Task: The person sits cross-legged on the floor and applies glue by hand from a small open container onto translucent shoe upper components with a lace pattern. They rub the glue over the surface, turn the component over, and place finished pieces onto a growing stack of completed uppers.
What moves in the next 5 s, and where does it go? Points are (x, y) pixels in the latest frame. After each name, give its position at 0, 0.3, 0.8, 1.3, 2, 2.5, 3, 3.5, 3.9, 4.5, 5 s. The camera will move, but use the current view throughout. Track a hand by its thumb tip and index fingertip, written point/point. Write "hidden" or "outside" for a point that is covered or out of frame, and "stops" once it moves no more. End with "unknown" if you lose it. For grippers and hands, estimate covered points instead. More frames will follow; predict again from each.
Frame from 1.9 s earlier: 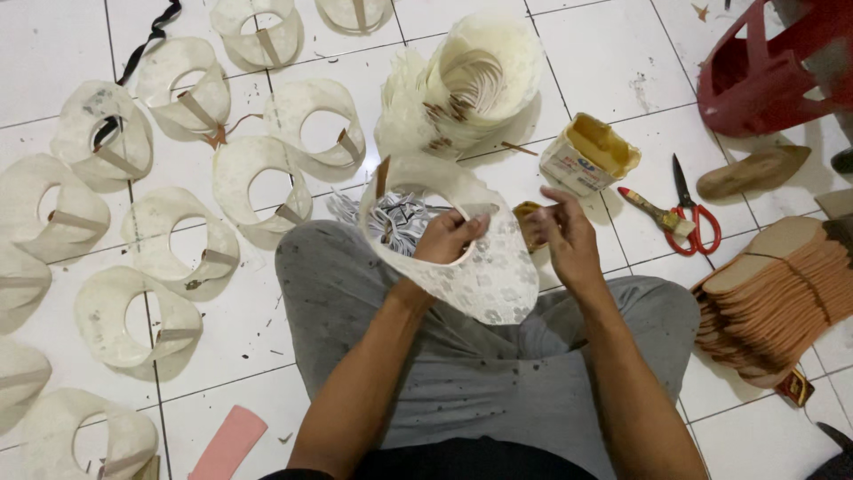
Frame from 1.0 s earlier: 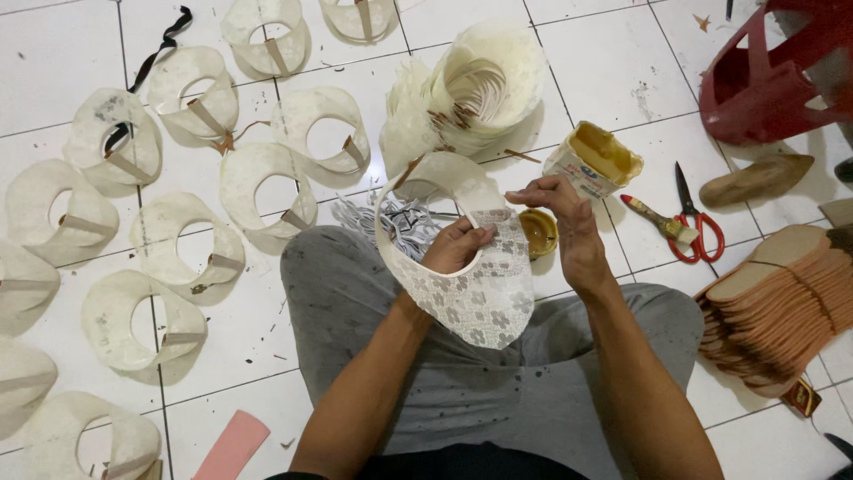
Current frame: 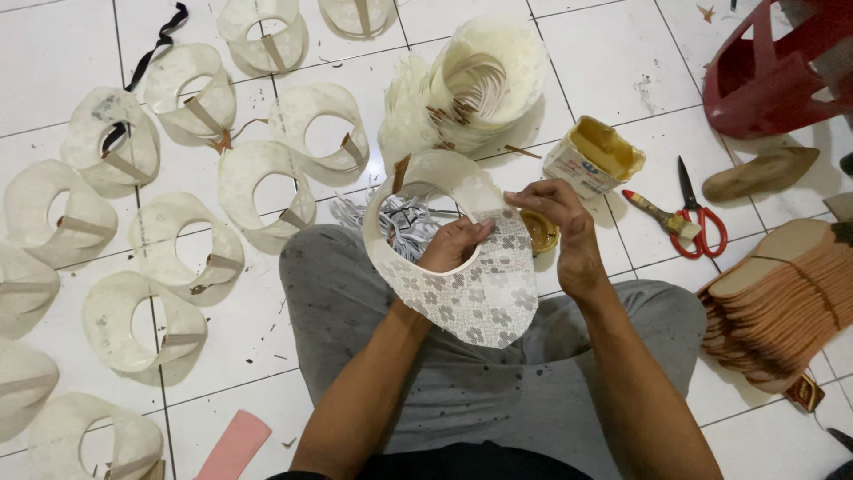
translucent lace shoe upper: (456, 253) (440, 246) (435, 240) (443, 234) (450, 239) (446, 239) (437, 233) (450, 241) (437, 238) (419, 236) (415, 238)
left hand: (484, 224)/(492, 226) (463, 211)/(470, 216) (454, 208)/(463, 202) (478, 236)/(477, 243) (478, 228)/(482, 248) (477, 226)/(470, 253) (468, 213)/(481, 222) (481, 233)/(496, 237) (467, 218)/(489, 208) (451, 212)/(467, 189) (442, 201)/(455, 195)
right hand: (591, 221)/(514, 204) (600, 221)/(517, 222) (583, 248)/(513, 229) (544, 213)/(536, 198) (634, 202)/(559, 219) (623, 205)/(534, 220) (620, 217)/(534, 218) (611, 214)/(524, 211) (631, 227)/(545, 217) (569, 239)/(518, 209) (546, 220)/(529, 217)

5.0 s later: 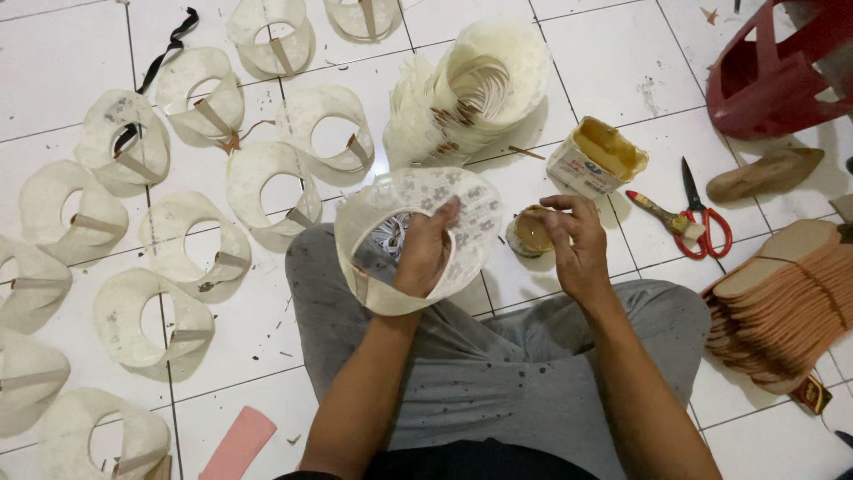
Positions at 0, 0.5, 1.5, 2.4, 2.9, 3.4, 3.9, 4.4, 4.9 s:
translucent lace shoe upper: (420, 237) (463, 248) (457, 245) (446, 224) (441, 216) (445, 217) (438, 214) (435, 214) (470, 204)
left hand: (446, 201)/(459, 195) (477, 225)/(483, 199) (474, 218)/(479, 189) (494, 225)/(502, 217) (484, 216)/(493, 216) (487, 218)/(500, 210) (478, 213)/(488, 212) (463, 213)/(461, 206) (482, 224)/(479, 194)
right hand: (549, 219)/(532, 216) (545, 229)/(550, 235) (595, 215)/(524, 205) (548, 202)/(549, 186) (535, 228)/(548, 242) (591, 199)/(511, 194) (565, 242)/(508, 217) (553, 251)/(516, 245) (535, 229)/(546, 237)

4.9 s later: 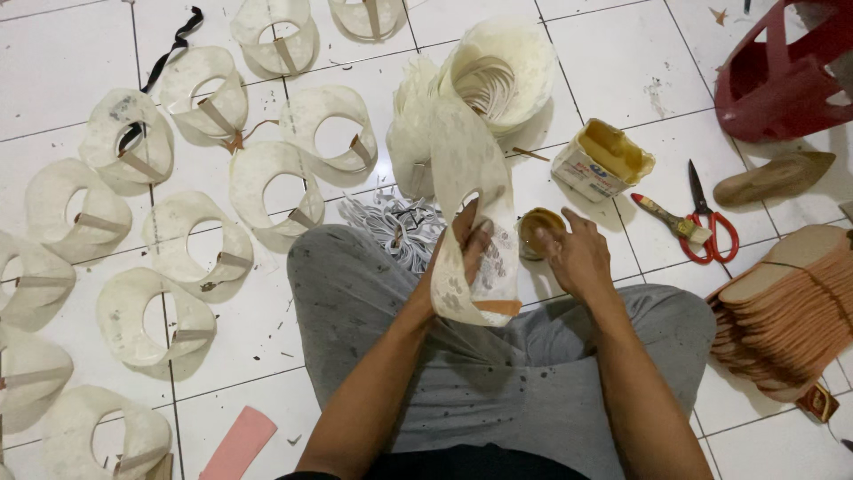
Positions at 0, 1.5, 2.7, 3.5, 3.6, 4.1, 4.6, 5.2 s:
translucent lace shoe upper: (473, 207) (439, 221) (407, 79) outside outside outside stops
translucent lace shoe upper: hidden hidden hidden hidden hidden (496, 78) (508, 3) (565, 213)
left hand: (485, 227)/(482, 197) (464, 214)/(451, 187) (384, 170)/(398, 152) (418, 3)/outside outside (487, 128)/(483, 126) (498, 24)/(500, 23) (469, 203)/(492, 198)
right hand: (539, 232)/(550, 240) (484, 291)/(555, 215) (551, 221)/(616, 175) (550, 232)/(588, 192) (550, 233)/(585, 194) (550, 236)/(581, 197) (558, 231)/(592, 194) (621, 219)/(710, 201)

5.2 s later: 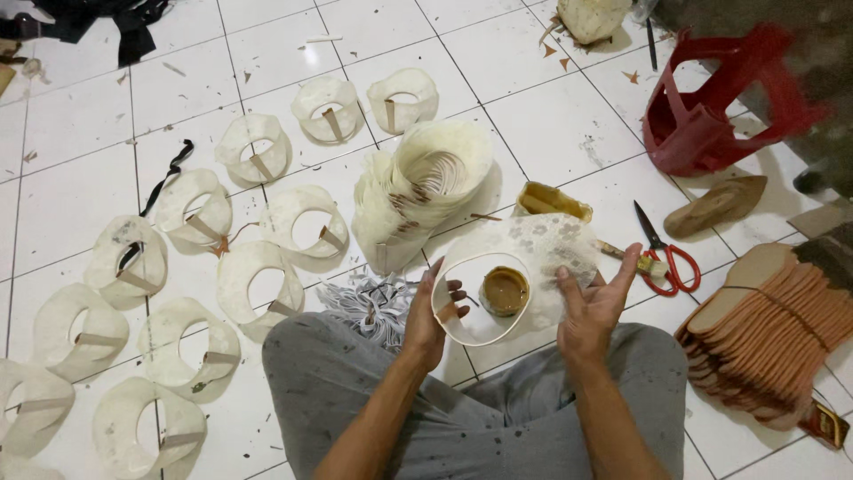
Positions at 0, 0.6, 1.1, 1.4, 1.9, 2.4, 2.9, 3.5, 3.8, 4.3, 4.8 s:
translucent lace shoe upper: (513, 273) (504, 263) (432, 244) (415, 248) (426, 249) (432, 262) (434, 268) (410, 256) (433, 307) (452, 309) (424, 305)
left hand: (427, 276)/(450, 267) (468, 298)/(463, 274) (450, 284)/(453, 275) (444, 280)/(452, 279) (444, 282)/(447, 288) (441, 278)/(453, 280) (437, 278)/(444, 275) (424, 272)/(428, 275) (441, 278)/(435, 254) (436, 271)/(447, 270) (434, 267)/(445, 267)
right hand: (560, 273)/(636, 245) (532, 261)/(618, 213) (493, 293)/(503, 286) (507, 296)/(515, 288) (543, 273)/(504, 266) (513, 266)/(464, 256) (496, 298)/(470, 280) (486, 304)/(473, 288) (493, 290)/(497, 279) (509, 275)/(494, 285) (505, 267)/(457, 266)

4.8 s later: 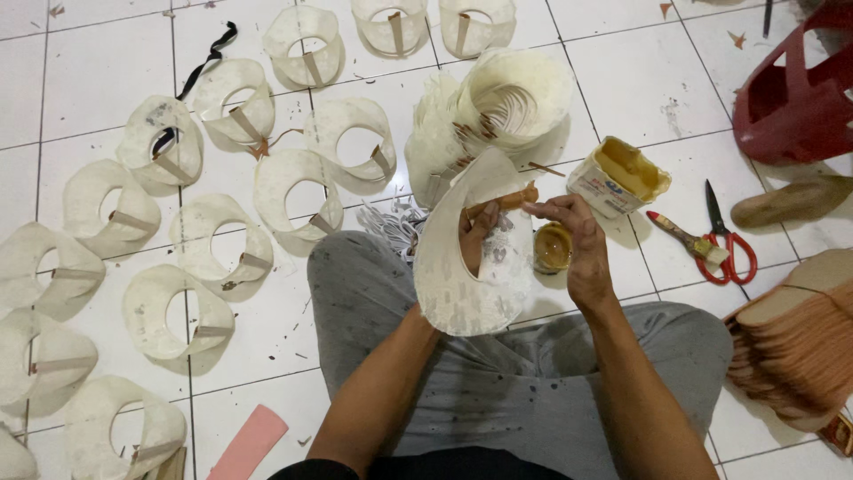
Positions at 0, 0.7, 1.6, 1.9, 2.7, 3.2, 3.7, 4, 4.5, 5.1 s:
translucent lace shoe upper: (476, 247) (491, 251) (479, 258) (492, 253) (487, 239) (481, 248) (482, 256) (470, 252) stops
left hand: (495, 209)/(505, 211) (494, 208)/(502, 213) (467, 210)/(477, 195) (474, 207)/(470, 191) (510, 220)/(523, 227) (510, 227)/(521, 228) (518, 238)/(527, 229) (508, 228)/(517, 221) (504, 226)/(514, 216) (507, 223)/(512, 233)
right hand: (598, 218)/(531, 210) (599, 258)/(541, 232) (585, 295)/(527, 275) (556, 263)/(553, 223) (548, 252)/(558, 243) (575, 236)/(560, 249) (583, 210)/(532, 193) (609, 237)/(543, 224) (595, 238)/(537, 219) (608, 245)/(549, 227)

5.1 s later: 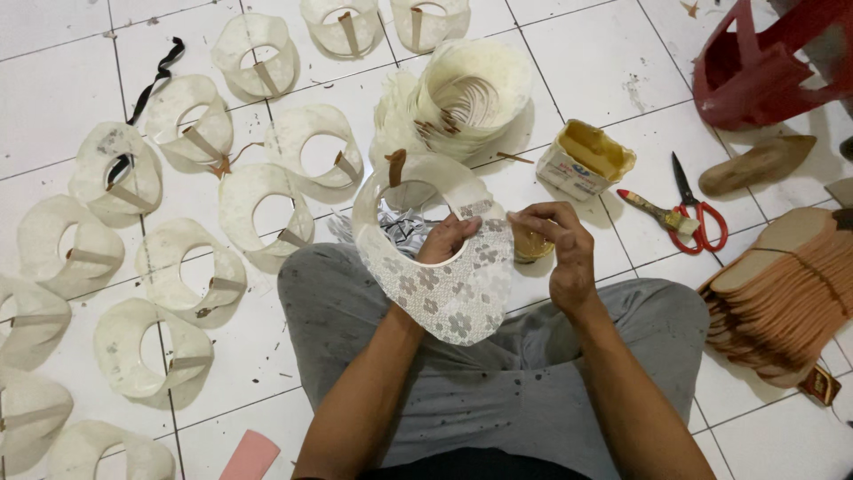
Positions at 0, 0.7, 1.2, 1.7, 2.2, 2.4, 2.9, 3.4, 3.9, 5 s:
translucent lace shoe upper: (437, 251) (446, 235) (443, 229) (453, 239) (439, 231) (431, 237) (432, 239) (444, 247) (443, 246) (415, 238)
left hand: (476, 217)/(483, 227) (477, 233)/(482, 225) (472, 224)/(482, 219) (483, 238)/(497, 228) (469, 226)/(480, 222) (469, 224)/(476, 215) (467, 225)/(480, 214) (479, 242)/(497, 229) (477, 238)/(494, 236) (449, 214)/(465, 193)
right hand: (571, 232)/(516, 219) (524, 222)/(524, 206) (535, 224)/(539, 232) (588, 202)/(508, 215) (601, 219)/(521, 227) (537, 234)/(531, 218) (523, 239)/(532, 238) (614, 191)/(535, 212) (616, 200)/(534, 215) (587, 232)/(520, 223)

